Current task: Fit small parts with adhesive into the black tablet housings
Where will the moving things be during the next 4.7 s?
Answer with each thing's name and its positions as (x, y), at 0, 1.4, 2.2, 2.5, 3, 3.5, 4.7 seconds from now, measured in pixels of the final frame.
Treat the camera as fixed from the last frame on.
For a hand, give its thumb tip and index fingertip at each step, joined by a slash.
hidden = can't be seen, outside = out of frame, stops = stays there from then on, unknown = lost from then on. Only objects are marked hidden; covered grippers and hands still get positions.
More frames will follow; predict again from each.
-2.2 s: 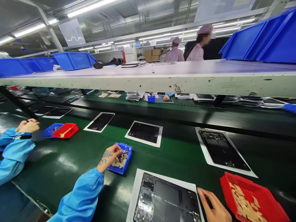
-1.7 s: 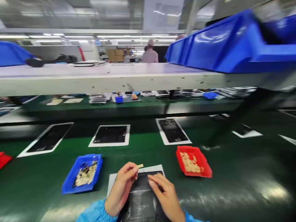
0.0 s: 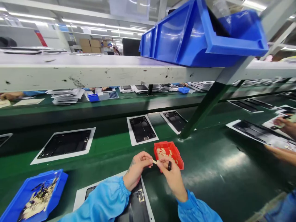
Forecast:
black tweezers: (169, 166) (187, 162) (182, 162) (180, 162) (176, 162) (173, 161) (157, 169)
small flex part with tan adhesive backing: (154, 162) (162, 150) (166, 153) (167, 153) (165, 154) (162, 155) (118, 168)
left hand: (155, 161)/(152, 160) (163, 150)/(161, 153) (167, 154)/(166, 158) (166, 154)/(166, 156) (166, 155)/(167, 158) (161, 157)/(162, 157) (114, 166)/(118, 160)
right hand: (158, 162)/(160, 161) (179, 155)/(180, 156) (172, 155)/(174, 156) (170, 156)/(171, 156) (166, 158)/(164, 156) (164, 159)/(163, 158) (165, 151)/(151, 164)

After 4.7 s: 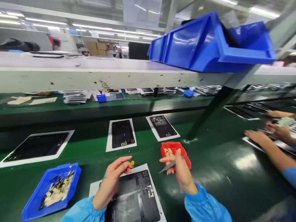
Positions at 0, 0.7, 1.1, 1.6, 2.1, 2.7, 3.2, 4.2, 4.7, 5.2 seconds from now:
black tweezers: (168, 166) (141, 181) (130, 190) (129, 191) (151, 165) (119, 164) (117, 167) (118, 171) stops
small flex part with tan adhesive backing: (131, 164) (115, 167) (115, 170) (116, 172) (134, 166) (108, 175) (106, 181) (105, 186) stops
left hand: (128, 162)/(130, 157) (110, 164)/(116, 161) (111, 167)/(117, 164) (112, 169)/(118, 166) (98, 176)/(101, 164) (104, 196)/(111, 187) (103, 193)/(108, 188) (103, 195)/(107, 192) stops
right hand: (177, 150)/(162, 162) (129, 176)/(124, 172) (123, 189)/(118, 186) (123, 188)/(113, 186) (140, 168)/(142, 165) (112, 164)/(117, 164) (111, 167)/(116, 167) (112, 174)/(115, 174) stops

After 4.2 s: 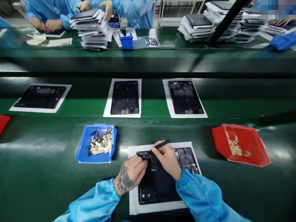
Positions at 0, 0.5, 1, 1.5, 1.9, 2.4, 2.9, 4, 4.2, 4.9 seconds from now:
black tweezers: (160, 146) (160, 146) (160, 146) (160, 146) (161, 146) (161, 147) (161, 148) (166, 146) stops
left hand: (144, 165)/(148, 163) (144, 164)/(148, 162) (144, 164)/(148, 162) (144, 164)/(147, 161) (143, 164)/(148, 160) (143, 166)/(148, 160) (144, 163)/(146, 153) stops

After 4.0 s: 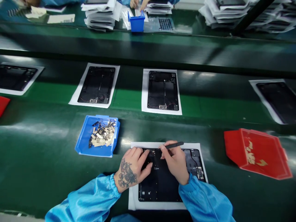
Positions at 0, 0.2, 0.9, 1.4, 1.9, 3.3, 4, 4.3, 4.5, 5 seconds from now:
black tablet housing on white sheet: (166, 176) (166, 176) (166, 176) (166, 176) (166, 176) (166, 176) (166, 176) (166, 176) (166, 176) (175, 175)
black tweezers: (172, 146) (172, 145) (171, 146) (171, 146) (172, 153) (175, 146) (173, 146) (174, 150) (177, 177) (192, 201)
left hand: (150, 163)/(149, 150) (150, 163)/(150, 150) (150, 163)/(151, 151) (151, 162)/(153, 150) (151, 162)/(154, 150) (149, 163)/(151, 150) (151, 161)/(155, 150) (150, 160)/(153, 151) (143, 152)/(145, 150) (168, 147)/(165, 148)
right hand: (162, 146)/(164, 146) (161, 146)/(164, 146) (162, 146)/(163, 146) (161, 145)/(163, 146) (162, 152)/(163, 152) (167, 145)/(169, 145) (167, 145)/(169, 145) (168, 149)/(169, 149) (168, 177)/(169, 178) (183, 200)/(182, 203)

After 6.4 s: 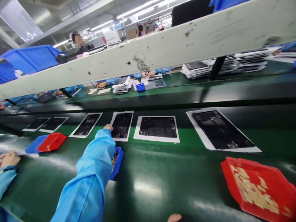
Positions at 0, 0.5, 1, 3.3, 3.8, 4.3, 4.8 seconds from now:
black tablet housing on white sheet: (122, 125) (124, 121) (128, 115) (158, 215) stops
black tweezers: hidden hidden (179, 212) hidden hidden hidden (220, 219)

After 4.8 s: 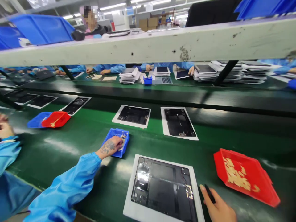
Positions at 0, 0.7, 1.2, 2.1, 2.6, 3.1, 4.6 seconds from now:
black tweezers: (210, 194) (210, 196) (196, 205) (188, 202) (193, 203) (201, 202) hidden
small flex part with tan adhesive backing: hidden (120, 138) (146, 165) (175, 196) (181, 196) (193, 196) (238, 173)
left hand: (121, 145)/(120, 146) (121, 137)/(119, 136) (145, 162)/(150, 160) (176, 193)/(171, 192) (183, 200)/(177, 192) (192, 197)/(184, 196) (234, 170)/(228, 173)
right hand: (202, 190)/(203, 194) (202, 189)/(202, 194) (184, 195)/(183, 197) (178, 194)/(178, 207) (182, 196)/(182, 206) (191, 194)/(190, 206) unknown

